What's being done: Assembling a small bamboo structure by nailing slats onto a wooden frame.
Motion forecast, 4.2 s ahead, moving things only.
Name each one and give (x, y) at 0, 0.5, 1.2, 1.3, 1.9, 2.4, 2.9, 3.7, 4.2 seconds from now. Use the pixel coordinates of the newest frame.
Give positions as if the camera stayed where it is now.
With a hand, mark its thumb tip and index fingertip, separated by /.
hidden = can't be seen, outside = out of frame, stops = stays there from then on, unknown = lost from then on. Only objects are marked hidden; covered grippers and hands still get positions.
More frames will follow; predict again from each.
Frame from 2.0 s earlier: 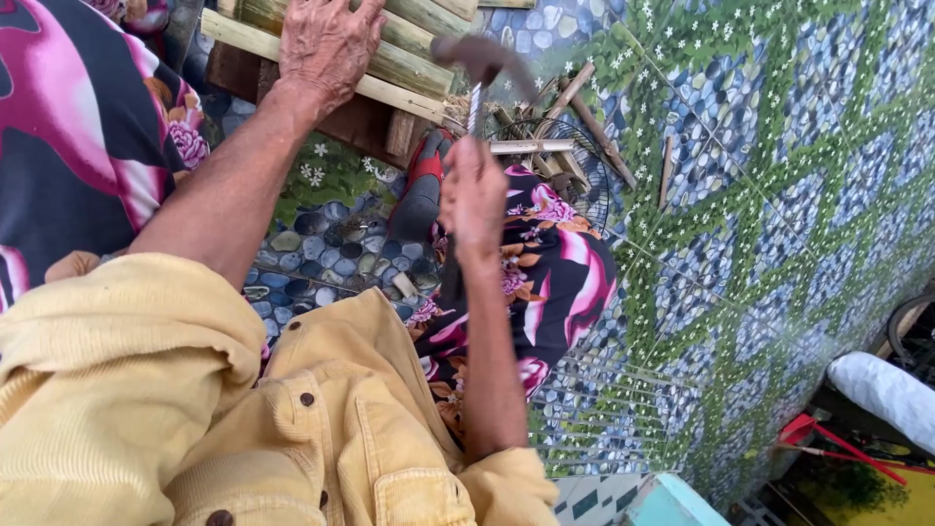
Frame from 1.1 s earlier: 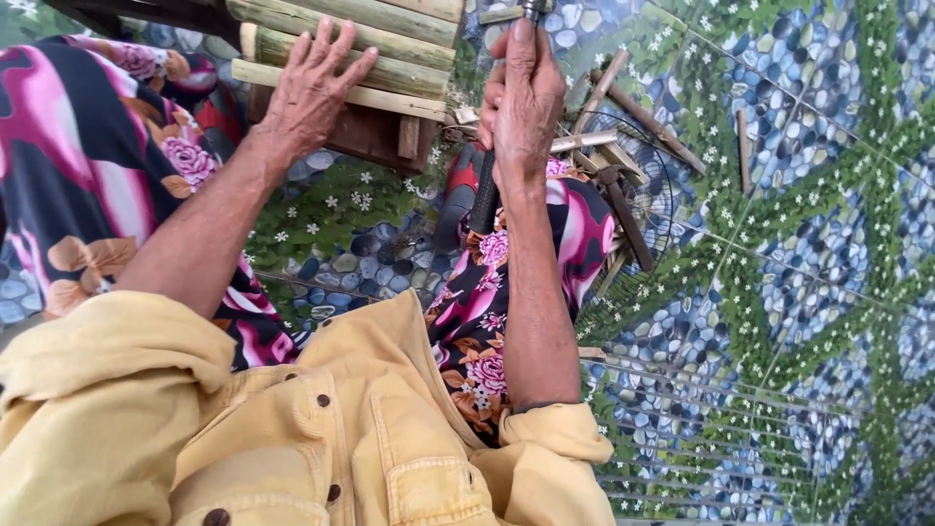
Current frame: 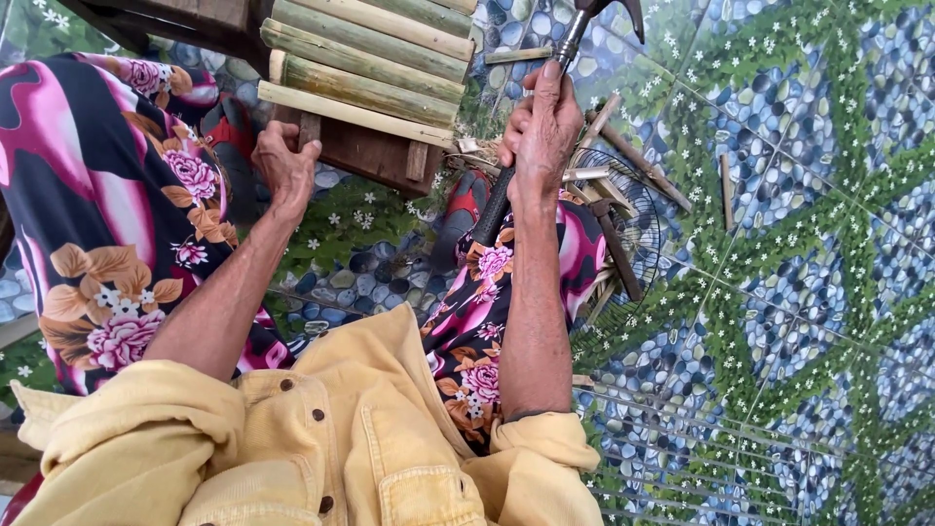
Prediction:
claw hammer with black grip: (546, 95) (534, 80) (489, 56) (479, 47) (452, 27) (466, 32) (444, 44) (458, 45) (459, 41)
small metal nail: hidden hidden hidden hidden hidden hidden (397, 25) (414, 40) (420, 36)
left hand: (315, 142)/(297, 133) (333, 160)/(313, 152) outside outside outside outside (386, 17)/outside (412, 37)/(407, 35) (418, 28)/(412, 29)
right hand: (553, 73)/(525, 88) (535, 66)/(510, 85) (484, 39)/(470, 65) (473, 36)/(459, 62) (443, 21)/(431, 49) (440, 20)/(441, 38) (410, 33)/(411, 41) (430, 33)/(431, 37) (427, 34)/(429, 33)

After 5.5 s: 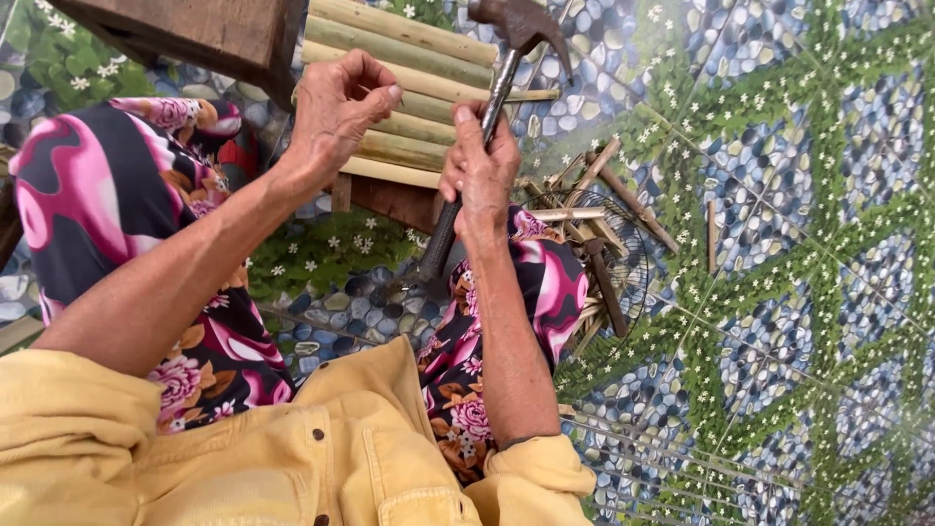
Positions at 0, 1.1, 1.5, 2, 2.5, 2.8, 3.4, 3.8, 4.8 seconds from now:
claw hammer with black grip: (486, 124) (556, 152) (540, 155) (525, 165) (427, 210) (385, 218) (368, 208) stops
left hand: (395, 86)/(392, 95) (338, 156)/(332, 151) (339, 157)/(333, 153) (338, 156)/(334, 155) (335, 161)/(332, 159) (330, 155)/(328, 166) stops
right hand: (459, 118)/(458, 114) (543, 124)/(539, 115) (530, 126)/(524, 120) (512, 130)/(506, 127) (421, 216)/(402, 227) (379, 226)/(373, 237) (361, 218)/(365, 227) (360, 217)/(363, 226) (356, 218)/(371, 224)

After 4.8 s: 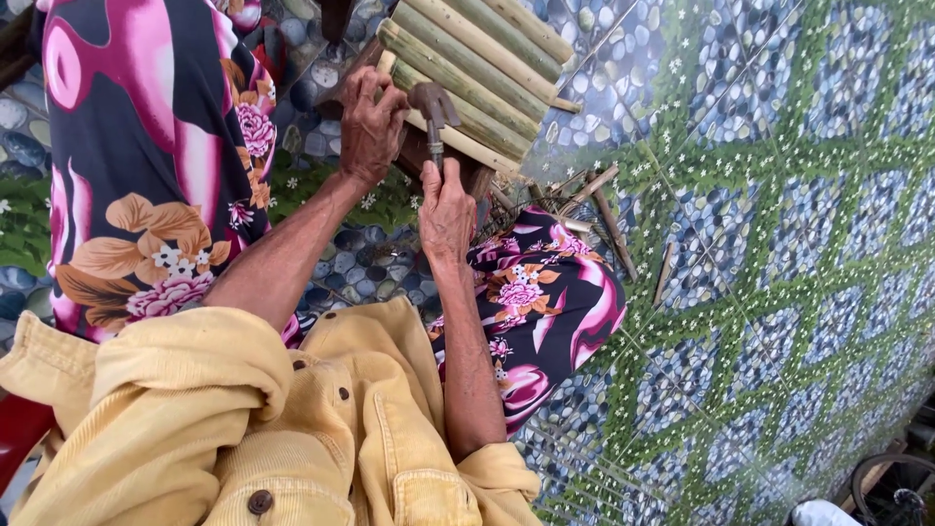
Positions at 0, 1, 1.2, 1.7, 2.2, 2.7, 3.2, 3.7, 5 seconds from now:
claw hammer with black grip: (438, 161) (436, 166) (440, 160) (443, 159) (441, 159) (447, 160) (436, 160) (436, 161) (526, 191)
left hand: (400, 99)/(400, 106) (403, 101)/(402, 103) (403, 103)/(404, 102) (403, 102)/(401, 107) (403, 98)/(397, 109) (401, 101)/(395, 110) (399, 99)/(395, 108) (408, 97)/(399, 103) outside
right hand: (430, 168)/(434, 178) (429, 170)/(433, 188) (431, 169)/(433, 186) (432, 169)/(434, 178) (432, 167)/(432, 178) (435, 169)/(437, 179) (429, 171)/(437, 183) (428, 168)/(437, 184) (523, 180)/(505, 190)

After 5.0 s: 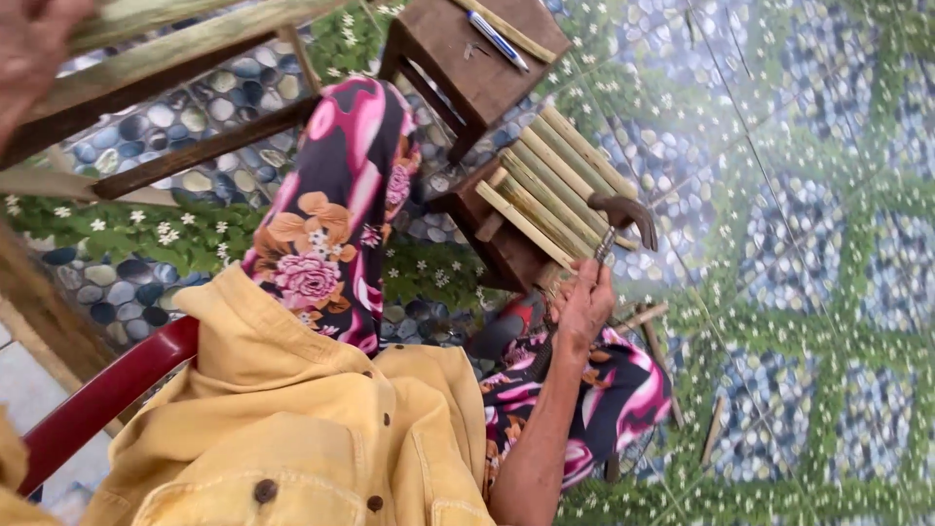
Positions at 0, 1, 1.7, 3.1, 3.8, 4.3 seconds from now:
claw hammer with black grip: (592, 270) (622, 288) (618, 282) (528, 244) (524, 245) (523, 239)
left hand: (313, 0)/outside (449, 256)/(439, 246) (452, 239)/(450, 224) (439, 224)/(464, 208) (432, 234)/(464, 197) (432, 235)/(463, 197)
right hand: (591, 260)/(574, 268) (628, 281)/(604, 283) (617, 277)/(593, 279) (525, 245)/(512, 255) (522, 246)/(513, 256) (518, 242)/(513, 252)

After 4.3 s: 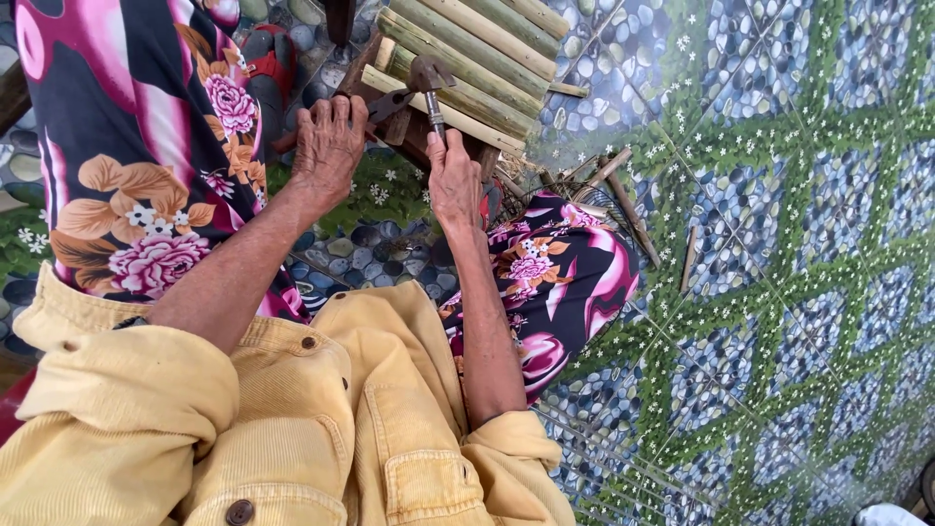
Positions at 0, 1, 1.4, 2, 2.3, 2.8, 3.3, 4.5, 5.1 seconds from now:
claw hammer with black grip: (440, 133) (454, 124) (440, 132) (440, 134) (455, 135) (462, 136) (462, 136) (460, 140) (453, 144)
left hand: (337, 156)/(353, 98) (341, 163)/(353, 97) (340, 160)/(353, 101) (344, 158)/(355, 101) (348, 150)/(363, 116) (367, 159)/(366, 118) (366, 156)/(366, 119) (370, 162)/(363, 141) (377, 170)/(368, 111)
right hand: (435, 139)/(435, 152) (449, 133)/(450, 139) (436, 144)/(439, 153) (440, 143)/(435, 160) (453, 143)/(441, 162) (458, 144)/(446, 160) (460, 146)/(447, 160) (459, 142)/(444, 162) (453, 150)/(441, 167)

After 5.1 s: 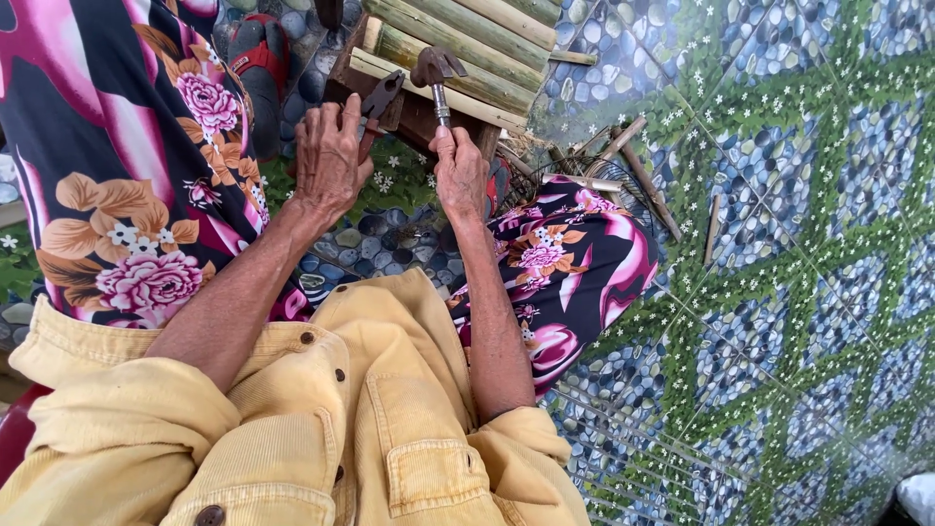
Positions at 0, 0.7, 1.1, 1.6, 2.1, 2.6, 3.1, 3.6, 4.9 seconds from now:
claw hammer with black grip: (444, 124) (413, 138) (411, 136) (417, 129) (433, 123) (437, 118) (426, 123) (433, 120) (559, 146)
red-handled pliers: (365, 113) (363, 120) (361, 119) (364, 115) (363, 109) (363, 111) (363, 110) (365, 110) outside
left hand: (370, 157)/(354, 96) (364, 154)/(347, 101) (365, 156)/(347, 105) (363, 158)/(352, 95) (353, 135)/(342, 92) (351, 147)/(337, 98) (348, 141)/(335, 99) (352, 147)/(341, 98) outside
right hand: (444, 131)/(434, 150) (407, 145)/(417, 147) (407, 142)/(414, 144) (414, 134)/(418, 141) (432, 132)/(424, 144) (434, 130)/(429, 143) (419, 132)/(420, 143) (427, 122)/(424, 145) (566, 131)/(540, 146)

